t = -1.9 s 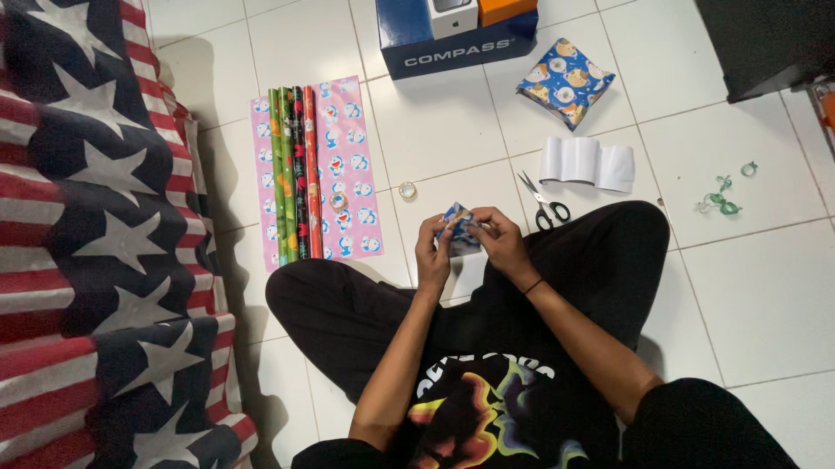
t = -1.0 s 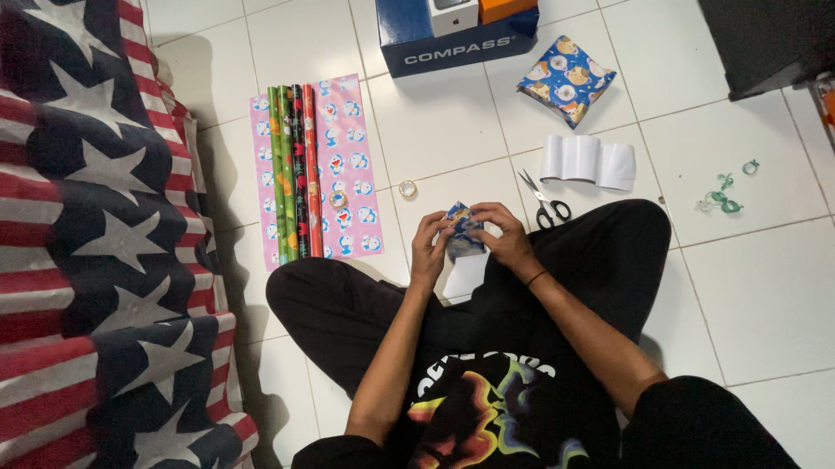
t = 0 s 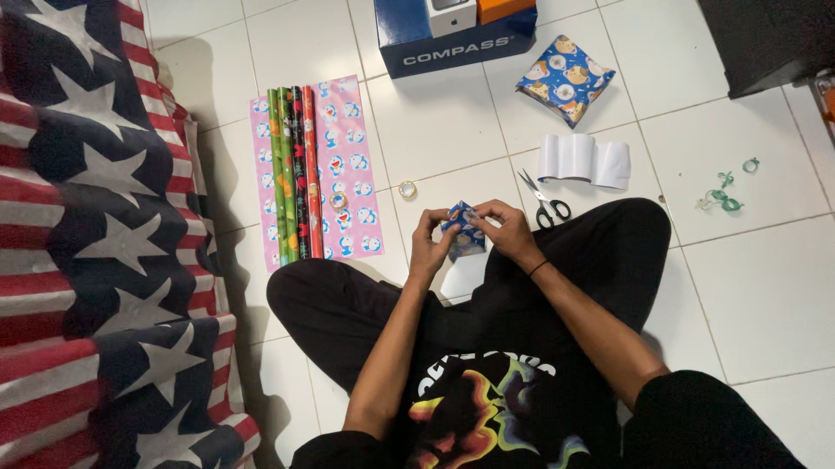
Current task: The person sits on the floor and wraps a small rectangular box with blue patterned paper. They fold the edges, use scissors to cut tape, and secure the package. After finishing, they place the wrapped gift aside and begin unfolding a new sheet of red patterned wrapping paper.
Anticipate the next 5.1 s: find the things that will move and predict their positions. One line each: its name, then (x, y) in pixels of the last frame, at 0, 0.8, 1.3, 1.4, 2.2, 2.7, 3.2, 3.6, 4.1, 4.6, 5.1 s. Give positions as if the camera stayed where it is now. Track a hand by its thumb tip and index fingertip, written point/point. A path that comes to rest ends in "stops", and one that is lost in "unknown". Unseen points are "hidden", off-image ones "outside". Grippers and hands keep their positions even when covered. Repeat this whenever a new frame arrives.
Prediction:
left hand: (458, 226)/(450, 218) (457, 223)/(453, 217) (457, 218)/(448, 207) (457, 221)/(437, 188) (458, 216)/(460, 207) (457, 210)/(461, 203) (455, 210)/(457, 203) (460, 213)/(460, 198) (456, 212)/(457, 199) (452, 208)/(451, 195) (451, 215)/(450, 205)
right hand: (472, 221)/(473, 217) (477, 217)/(483, 199) (476, 215)/(480, 198) (475, 213)/(479, 190) (471, 218)/(470, 210) (471, 208)/(471, 203) (476, 209)/(468, 198) (479, 206)/(470, 198) (472, 211)/(464, 202) (465, 208)/(458, 197) (464, 224)/(457, 205)

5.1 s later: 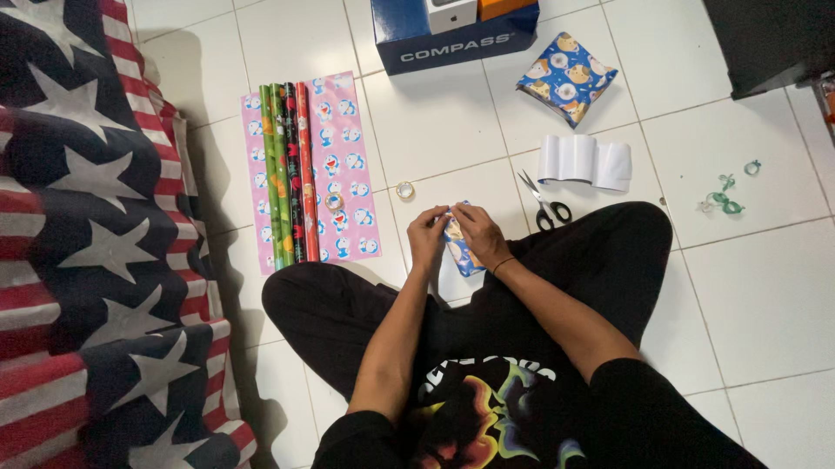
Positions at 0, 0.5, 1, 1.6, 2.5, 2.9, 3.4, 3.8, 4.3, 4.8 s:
small box wrapped in blue patterned paper: (462, 245) (462, 247) (463, 248) (458, 244) (462, 250) (463, 251) (464, 251) (463, 251) (457, 240) (469, 229)
left hand: (447, 217)/(446, 207) (449, 224)/(439, 207) (448, 223)/(445, 213) (449, 221)/(443, 215) (445, 226)/(447, 218) (451, 222)/(446, 219) (453, 223)/(446, 217) (453, 224)/(448, 206) (438, 223)/(435, 215) (437, 243)/(449, 222)
right hand: (461, 226)/(453, 207) (457, 217)/(455, 212) (462, 225)/(457, 216) (452, 253)/(465, 212) (462, 232)/(457, 219) (466, 237)/(458, 219) (477, 229)/(462, 217) (481, 232)/(461, 216) (465, 283)/(473, 222) (494, 251)/(472, 204)

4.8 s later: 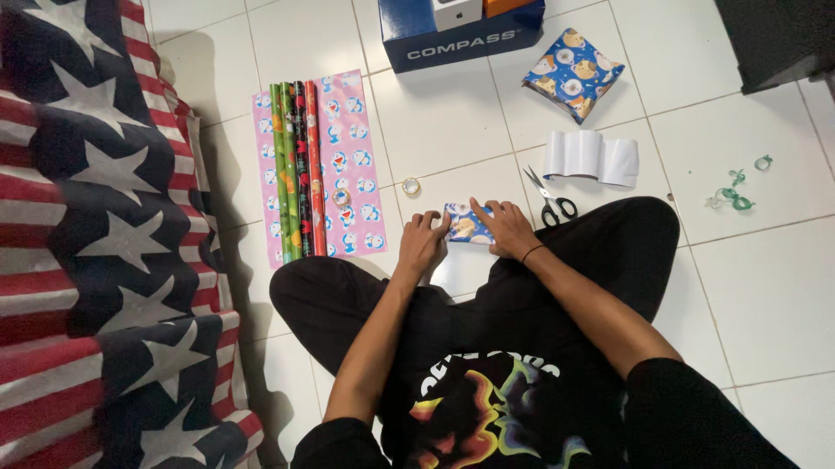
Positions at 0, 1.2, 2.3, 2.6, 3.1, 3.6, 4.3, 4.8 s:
small box wrapped in blue patterned paper: (470, 224) (479, 203) stops
black-handled scissors: (551, 199) (540, 195) (537, 194) (537, 197) (489, 227) (470, 242) stops
left hand: (437, 238)/(449, 217) (453, 223)/(448, 214) (450, 222)/(445, 212) (450, 222)/(443, 208) (449, 223)/(443, 208) (447, 223)/(441, 209) (447, 222)/(436, 202) (445, 222)/(437, 201)
right hand: (495, 246)/(472, 200) (537, 208)/(554, 198) (533, 210)/(555, 200) (540, 212)/(557, 206) (494, 238)/(488, 246) (475, 256)/(479, 271) (474, 255)/(477, 268) (460, 253)/(475, 268)

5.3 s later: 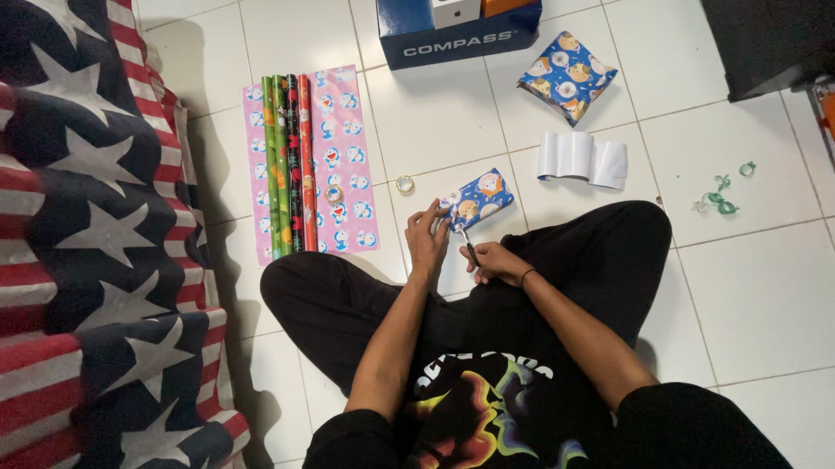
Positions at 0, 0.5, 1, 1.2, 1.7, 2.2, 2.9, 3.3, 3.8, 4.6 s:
black-handled scissors: (467, 242) (468, 241) (469, 241) (470, 240) (473, 240) (473, 240) (473, 237) (472, 237) (472, 236) (541, 198)
right hand: (461, 248)/(471, 267) (461, 250)/(477, 265) (462, 248)/(476, 266) (463, 249)/(480, 267) (466, 248)/(482, 265) (467, 249)/(484, 263) (467, 247)/(486, 262) (464, 246)/(485, 260) (465, 244)/(485, 258) (535, 215)/(554, 207)

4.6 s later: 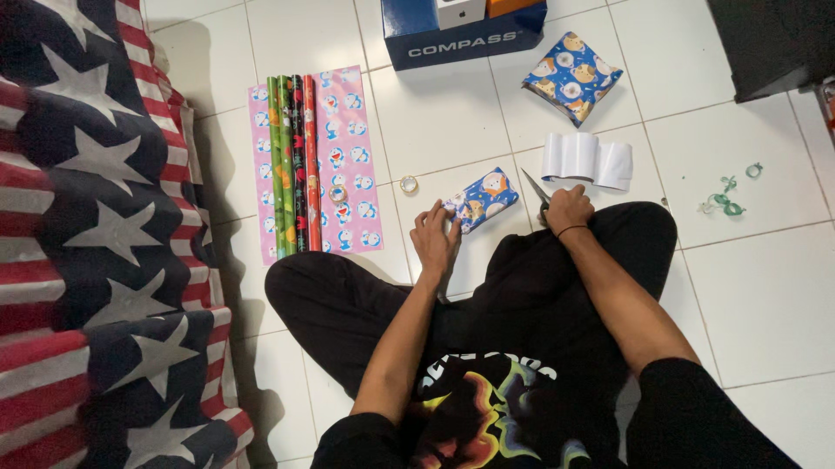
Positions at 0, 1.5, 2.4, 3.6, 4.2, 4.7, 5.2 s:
small box wrapped in blue patterned paper: (484, 199) (471, 209) (470, 213) (453, 226) stops
black-handled scissors: (544, 198) (546, 195) (546, 195) (546, 195) (546, 195) (540, 186) (535, 178)
small scrap of blue wrapping paper: hidden (473, 158) (603, 164) hidden (586, 146) (578, 165) (578, 165)
left hand: (459, 222)/(451, 214) (487, 214)/(447, 205) (461, 224)/(441, 184) (439, 240)/(449, 199) (433, 230)/(445, 199) (439, 234)/(442, 192) (440, 236)/(446, 198)
right hand: (539, 215)/(557, 206) (479, 158)/(478, 157) (613, 158)/(610, 159) (538, 156)/(538, 157) (589, 147)/(590, 149) (523, 156)/(523, 144) (528, 187)/(541, 177)

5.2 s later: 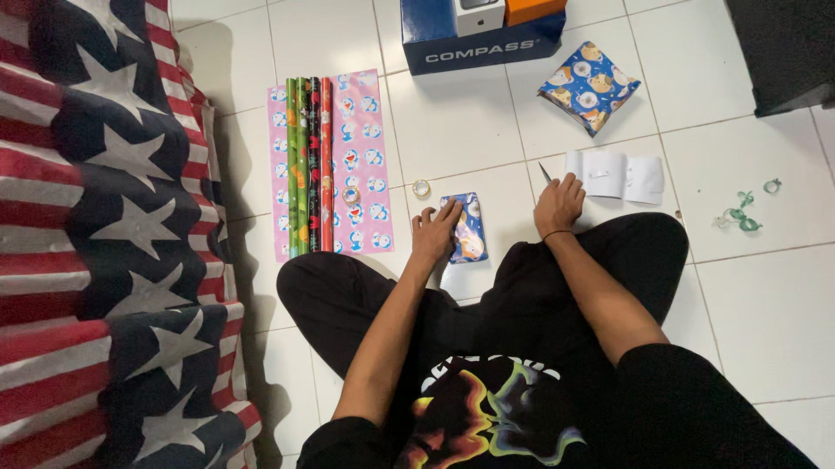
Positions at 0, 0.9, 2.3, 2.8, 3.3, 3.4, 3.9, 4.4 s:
black-handled scissors: (551, 186) (463, 236) (470, 242) stops
small roll of clear tape: (421, 189) (421, 189) (421, 199) (467, 199) (457, 198) (457, 197) (457, 192) (453, 202)
left hand: (452, 242)/(459, 203) (455, 240)/(459, 203) (421, 206)/(417, 199) (461, 215)/(459, 206) (456, 216)/(437, 174) (455, 210)/(441, 170) (451, 205)/(442, 188) (457, 218)/(444, 189)
right hand: (543, 195)/(557, 186) (465, 224)/(473, 218) (480, 207)/(487, 204) (482, 194)/(473, 174) (463, 204)/(462, 186) (465, 202)/(461, 187) (465, 198)/(465, 179) (463, 206)/(458, 187)

